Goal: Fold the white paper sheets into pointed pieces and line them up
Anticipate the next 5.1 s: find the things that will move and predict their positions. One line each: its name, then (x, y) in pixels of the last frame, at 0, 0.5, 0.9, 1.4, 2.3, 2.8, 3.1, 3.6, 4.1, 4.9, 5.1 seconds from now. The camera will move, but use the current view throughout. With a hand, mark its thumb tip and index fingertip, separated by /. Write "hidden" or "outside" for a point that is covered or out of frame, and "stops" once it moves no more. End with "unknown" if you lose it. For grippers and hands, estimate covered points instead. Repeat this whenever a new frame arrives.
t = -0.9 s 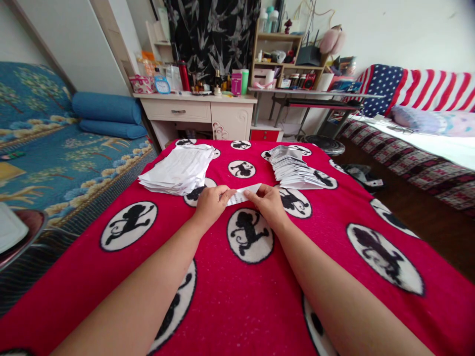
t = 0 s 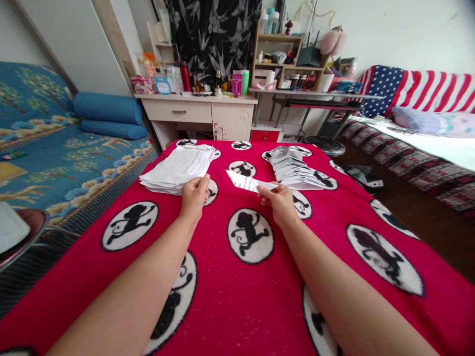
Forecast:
folded white paper piece: (251, 183) (240, 193) (240, 191) (254, 193) (301, 183) (299, 182) (302, 188) stops
left hand: (212, 176)/(208, 193) (233, 187)/(228, 205) (235, 190)/(237, 190) (237, 198)/(241, 191) (237, 199)/(241, 198) (233, 194)/(238, 193) (199, 179)/(196, 170) (192, 182)/(184, 174) (190, 179)/(183, 175) (186, 180)/(184, 177) (183, 179)/(180, 177)
right hand: (256, 186)/(261, 189) (252, 186)/(255, 196) (251, 189)/(249, 183) (265, 191)/(259, 193) (307, 187)/(305, 189) (301, 187)/(299, 187) (253, 198)/(249, 200) (242, 206)/(239, 208) stops

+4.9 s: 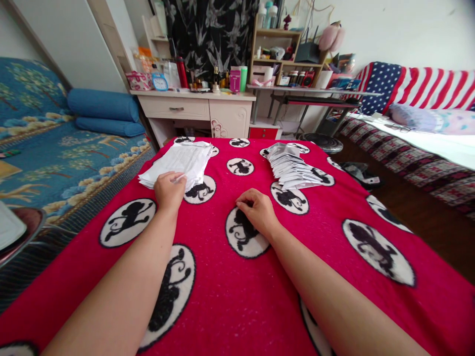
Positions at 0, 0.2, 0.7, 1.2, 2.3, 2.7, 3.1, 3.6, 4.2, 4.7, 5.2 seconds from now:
creased white paper sheet: (179, 162) (183, 164) (225, 187) (233, 196) (225, 195) (232, 217) (233, 202) (233, 205) (232, 203) (244, 185) (246, 183)
left hand: (183, 177)/(182, 174) (180, 175)/(178, 174) (247, 201)/(248, 204) (227, 226)/(236, 206) (200, 190)/(193, 181) (213, 203)/(200, 184) (219, 209)/(219, 195) (224, 215)/(224, 204) (220, 206)/(221, 201) (215, 197)/(216, 186) (221, 189)/(215, 174)
right hand: (239, 203)/(237, 204) (240, 203)/(237, 204) (252, 202)/(246, 182) (250, 206)/(244, 204) (259, 193)/(257, 193) (250, 202)/(250, 199) (255, 196)/(258, 192) (254, 198)/(256, 194) (255, 198)/(257, 198) (265, 192)/(270, 190) (268, 188)/(268, 183)

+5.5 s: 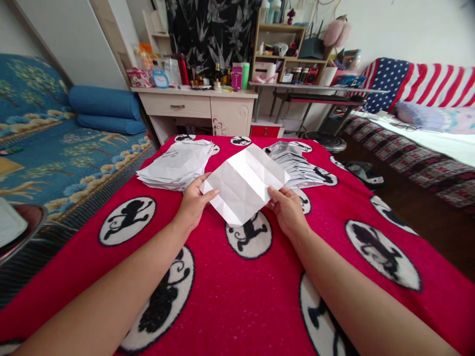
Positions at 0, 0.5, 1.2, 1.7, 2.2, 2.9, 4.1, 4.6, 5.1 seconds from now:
creased white paper sheet: (246, 183) (235, 189) (237, 191) (241, 224) (245, 218) (248, 191) (242, 196) (241, 195) (239, 212)
left hand: (221, 190)/(214, 173) (221, 191)/(215, 177) (224, 188)/(234, 191) (237, 211)/(242, 205) (233, 209)/(234, 187) (227, 199)/(221, 178) (228, 212)/(240, 207) (221, 204)/(231, 199) (224, 208)/(232, 198)
right hand: (267, 188)/(268, 184) (257, 193)/(260, 181) (246, 215)/(240, 215) (252, 196)/(256, 180) (259, 194)/(262, 187) (266, 194)/(261, 198) (263, 208)/(250, 205) (258, 211)/(250, 211) (248, 204)/(248, 195)

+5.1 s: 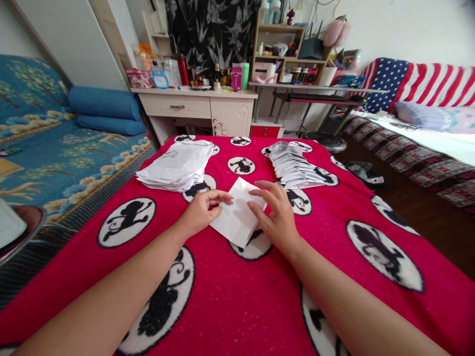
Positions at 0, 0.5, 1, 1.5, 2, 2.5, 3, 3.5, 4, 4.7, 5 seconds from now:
creased white paper sheet: (239, 213) (242, 220) (240, 226) (240, 217) (248, 215) (244, 224) (243, 228) (247, 217) stops
left hand: (224, 209)/(232, 198) (231, 214)/(239, 189) (219, 210)/(237, 215) (214, 210)/(235, 213) (230, 209)/(235, 212) (238, 213)/(235, 208) (237, 214)/(237, 213) (238, 218)/(242, 220) (242, 243)/(248, 219) (230, 214)/(235, 209) (224, 211)/(234, 215)
right hand: (248, 205)/(248, 195) (257, 207)/(253, 194) (266, 210)/(252, 213) (222, 244)/(232, 227) (233, 233)/(236, 235) (246, 212)/(249, 202) (254, 213)/(257, 212) (260, 209)/(261, 207) (261, 233)/(250, 215) (264, 213)/(265, 211) (270, 210)/(265, 207)

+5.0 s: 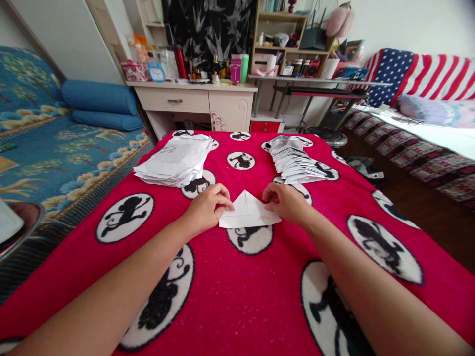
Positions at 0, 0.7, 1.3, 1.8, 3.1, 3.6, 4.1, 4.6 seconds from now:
creased white paper sheet: (247, 212) (247, 211) (246, 202) (241, 212) (239, 221) (243, 220) (242, 211) (242, 207)
left hand: (224, 206)/(234, 210) (225, 224)/(233, 220) (228, 205)/(232, 206) (224, 205)/(224, 203) (237, 212)/(236, 207) (234, 210)/(232, 211) (226, 200)/(217, 207) (225, 198)/(215, 206)
right hand: (271, 205)/(265, 202) (272, 223)/(264, 215) (268, 205)/(266, 209) (256, 202)/(257, 203) (247, 213)/(251, 210) (250, 210)/(249, 212) (255, 201)/(257, 207) (257, 196)/(266, 207)

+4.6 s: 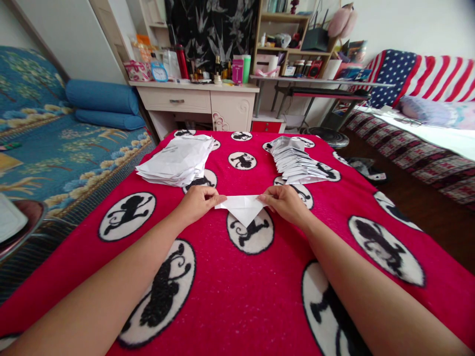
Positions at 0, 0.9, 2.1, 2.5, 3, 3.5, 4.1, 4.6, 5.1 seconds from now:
creased white paper sheet: (243, 207) (236, 216) (248, 200) (242, 197) (242, 188) (244, 190) (244, 195) (241, 205) (247, 204)
left hand: (226, 197)/(216, 206) (236, 205)/(220, 212) (233, 201)/(238, 198) (234, 199)/(233, 199) (226, 190)/(227, 178) (230, 195)/(228, 195) (237, 200)/(229, 176) (241, 197)/(238, 205) (243, 202)/(240, 201)
right hand: (258, 196)/(267, 207) (250, 201)/(259, 211) (266, 180)/(266, 205) (256, 195)/(258, 203) (257, 194)/(260, 203) (264, 184)/(259, 200) (245, 199)/(247, 201) (244, 199)/(249, 189) (240, 205)/(246, 197)

